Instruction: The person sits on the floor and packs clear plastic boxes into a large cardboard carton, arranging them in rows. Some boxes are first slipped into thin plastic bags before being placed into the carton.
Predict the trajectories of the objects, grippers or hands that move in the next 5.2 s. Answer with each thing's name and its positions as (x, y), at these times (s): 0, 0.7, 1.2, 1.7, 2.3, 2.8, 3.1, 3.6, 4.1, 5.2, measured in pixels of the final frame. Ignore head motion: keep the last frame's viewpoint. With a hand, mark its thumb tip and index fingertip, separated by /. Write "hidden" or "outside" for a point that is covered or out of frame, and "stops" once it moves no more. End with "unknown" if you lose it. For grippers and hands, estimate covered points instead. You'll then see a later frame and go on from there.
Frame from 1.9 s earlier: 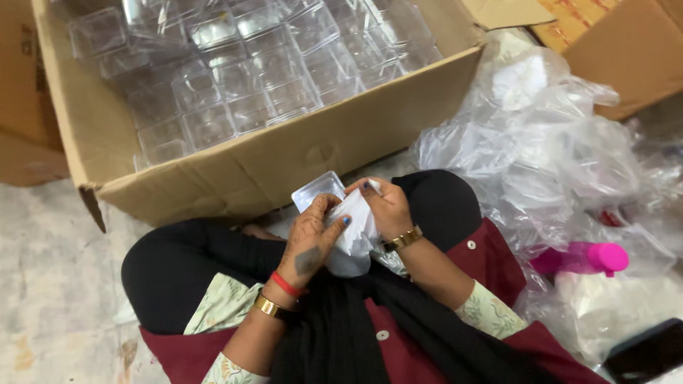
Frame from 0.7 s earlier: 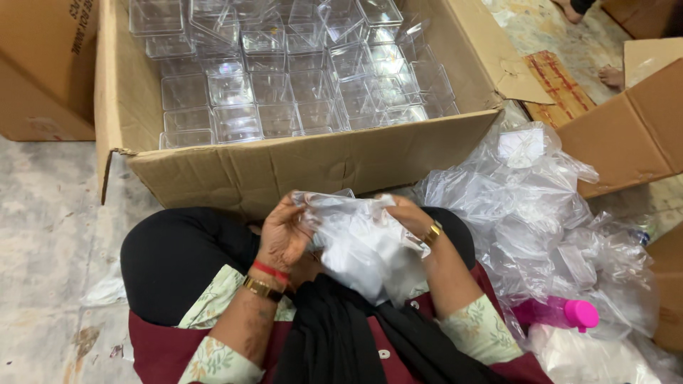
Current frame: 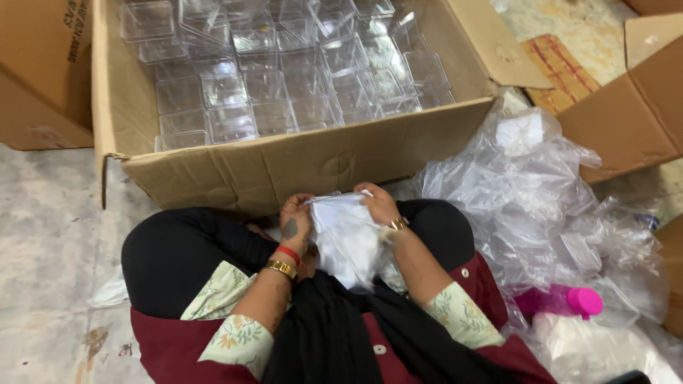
bunch of thin plastic bags: (350, 247) (335, 257) (342, 229) (347, 245) (356, 249) (345, 238) (353, 246) (325, 270) (324, 224) (345, 232)
clear square plastic box: (339, 217) (485, 189) hidden hidden hidden hidden hidden hidden hidden hidden
thin clear plastic bag: (341, 219) (460, 186) hidden hidden hidden hidden hidden hidden hidden hidden
clear square plastic box: hidden (325, 209) (325, 209) (325, 209) (325, 209) (325, 209) (334, 216) (392, 222) (516, 188) hidden
thin clear plastic bag: hidden hidden hidden hidden (320, 212) (330, 213) (338, 219) (377, 223) (515, 182) hidden
left hand: (310, 195)/(316, 187) (452, 178)/(471, 175) (421, 212)/(425, 191) (329, 210)/(330, 206) (279, 188)/(280, 193) (299, 201)/(305, 206) (305, 196)/(310, 193) (327, 182)/(343, 206) (500, 203)/(500, 193) (335, 197)/(334, 193)
right hand: (355, 195)/(348, 183) (346, 188)/(339, 185) (399, 188)/(379, 181) (351, 205)/(347, 205) (360, 209)/(353, 212) (346, 187)/(344, 186) (355, 195)/(347, 188) (333, 196)/(328, 196) (340, 187)/(334, 193) (358, 183)/(354, 188)

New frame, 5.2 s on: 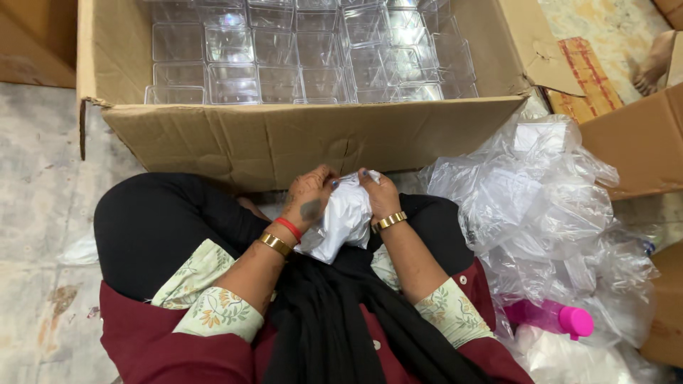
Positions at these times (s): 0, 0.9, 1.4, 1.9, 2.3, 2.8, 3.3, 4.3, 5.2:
bunch of thin plastic bags: (341, 219) (338, 223) (337, 220) (383, 264) (371, 271) (341, 262) (373, 261) (351, 175) (338, 171)
clear square plastic box: hidden hidden hidden (380, 228) (369, 230) (402, 260) (574, 200) hidden hidden
thin clear plastic bag: hidden (327, 205) (331, 199) (382, 231) (372, 232) (414, 232) (596, 174) hidden hidden
left hand: (337, 181)/(336, 176) (285, 179)/(292, 181) (291, 179)/(293, 176) (351, 212)/(356, 198) (342, 213)/(349, 202) (439, 159)/(447, 166) (519, 191)/(532, 179) (332, 172)/(335, 154) (315, 147)/(323, 123)
right hand: (363, 169)/(357, 173) (347, 191)/(347, 190) (340, 176)/(337, 172) (407, 195)/(401, 190) (410, 223)/(409, 214) (409, 212)/(407, 204) (406, 224)/(407, 214) (369, 169)/(375, 154) (345, 203)/(351, 193)

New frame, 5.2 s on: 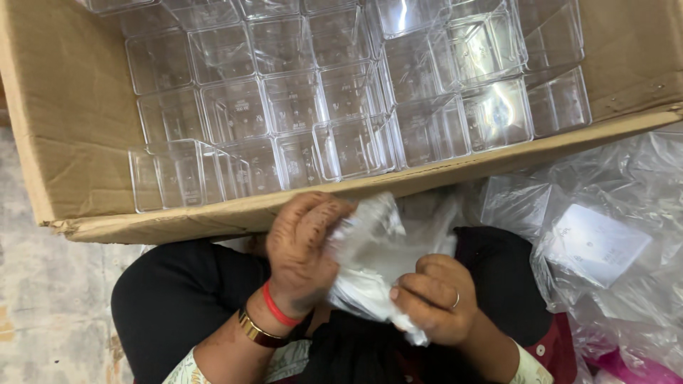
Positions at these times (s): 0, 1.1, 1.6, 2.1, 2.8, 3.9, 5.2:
bunch of thin plastic bags: (376, 267) (372, 286) (346, 256) (341, 269) (345, 277) (350, 263) (388, 265)
clear square plastic box: (411, 13) (411, 13) (411, 13) (411, 13) (430, 133) (439, 118) (344, 229)
left hand: (343, 233)/(351, 205) (390, 236)/(387, 232) (208, 150)/(167, 110) (368, 59)/(336, 46) (414, 108)/(387, 119) (434, 92)/(405, 72) (338, 220)/(340, 213)
right hand: (386, 301)/(394, 292) (398, 250)/(405, 238) (372, 240)/(366, 234) (357, 250)/(353, 240) (361, 260)/(359, 247) (357, 230)/(352, 225) (383, 239)/(365, 219)

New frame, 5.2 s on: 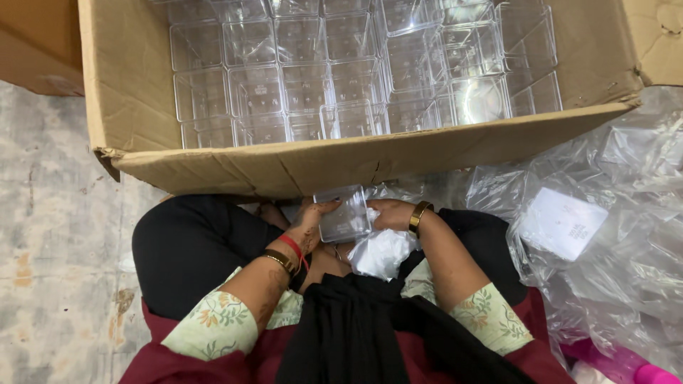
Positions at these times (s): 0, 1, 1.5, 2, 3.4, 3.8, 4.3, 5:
bunch of thin plastic bags: (381, 252) (402, 250) (402, 248) (395, 256) (440, 274) (412, 255) (411, 260) (415, 250)
clear square plastic box: hidden (397, 12) (402, 65) (403, 85) (357, 217) stops
clear square plastic box: hidden hidden hidden hidden hidden hidden outside (317, 73)
left hand: (337, 203)/(340, 199) (400, 49)/(375, 43) (398, 72)/(370, 51) (402, 75)/(377, 64) (356, 195)/(349, 172) (449, 86)/(446, 54) (315, 7)/(305, 14) (445, 129)/(432, 101)
right hand: (378, 226)/(363, 208) (396, 226)/(377, 218) (401, 229)/(374, 216) (399, 223)/(373, 211) (464, 234)/(440, 229) (408, 222)/(400, 218) (413, 219)/(401, 218) (406, 221)/(395, 216)

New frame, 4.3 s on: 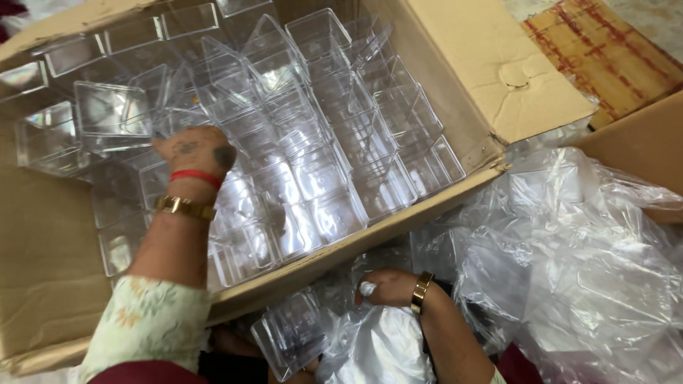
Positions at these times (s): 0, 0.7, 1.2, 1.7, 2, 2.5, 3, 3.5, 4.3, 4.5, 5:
bunch of thin plastic bags: (379, 347) (385, 329) (376, 358) (373, 359) (373, 351) (382, 330) (360, 368) outside outside outside outside
clear square plastic box: hidden hidden (361, 135) (369, 136) (360, 118) (190, 359) (290, 316) outside stops
clear square plastic box: (197, 133) (230, 195) stops
thin clear plastic bag: hidden hidden hidden hidden hidden hidden hidden hidden outside outside (298, 348)
left hand: (217, 138)/(212, 144) (372, 205)/(355, 179) (337, 120)/(328, 120) (358, 139)/(330, 118) (341, 113)/(317, 98) outside/(160, 313) (272, 333)/(263, 290) outside outside outside (232, 313)/(227, 299)
right hand: (369, 300)/(359, 301) (368, 299)/(357, 296) (360, 300)/(354, 293) (360, 300)/(349, 296) (364, 296)/(351, 291) (376, 284)/(363, 274) (354, 318)/(344, 297) outside outside (414, 378)/(415, 363) (314, 323)/(290, 310)

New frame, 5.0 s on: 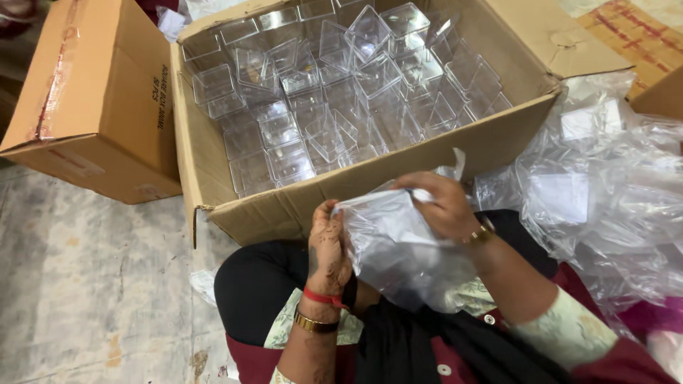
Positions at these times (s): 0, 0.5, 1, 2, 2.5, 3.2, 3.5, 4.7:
bunch of thin plastic bags: (403, 254) (400, 261) (427, 273) (441, 279) (430, 266) (398, 270) (417, 294) (419, 265)
clear square plastic box: (386, 221) (386, 221) (386, 221) (386, 221) (386, 221) (380, 230) (420, 243) (599, 164)
clear square plastic box: (379, 213) (395, 230) (536, 161) (618, 170) (618, 170) (618, 170) (618, 170) hidden
thin clear plastic bag: (395, 229) (392, 237) (517, 157) (619, 165) (619, 165) (619, 165) (619, 165) hidden
thin clear plastic bag: hidden hidden hidden (435, 253) (403, 235) (384, 235) (417, 238) (597, 157)
left hand: (340, 209)/(335, 200) (357, 216)/(352, 198) (542, 150)/(557, 132) (407, 240)/(408, 242) (349, 220)/(343, 215) (347, 223)/(347, 214) (378, 193)/(385, 193) (386, 232)/(386, 235)
right hand: (414, 198)/(398, 185) (412, 222)/(413, 210) (446, 199)/(441, 189) (458, 236)/(452, 237) (427, 205)/(421, 193) (403, 215)/(400, 207) (402, 210)/(400, 203) (447, 207)/(420, 213)

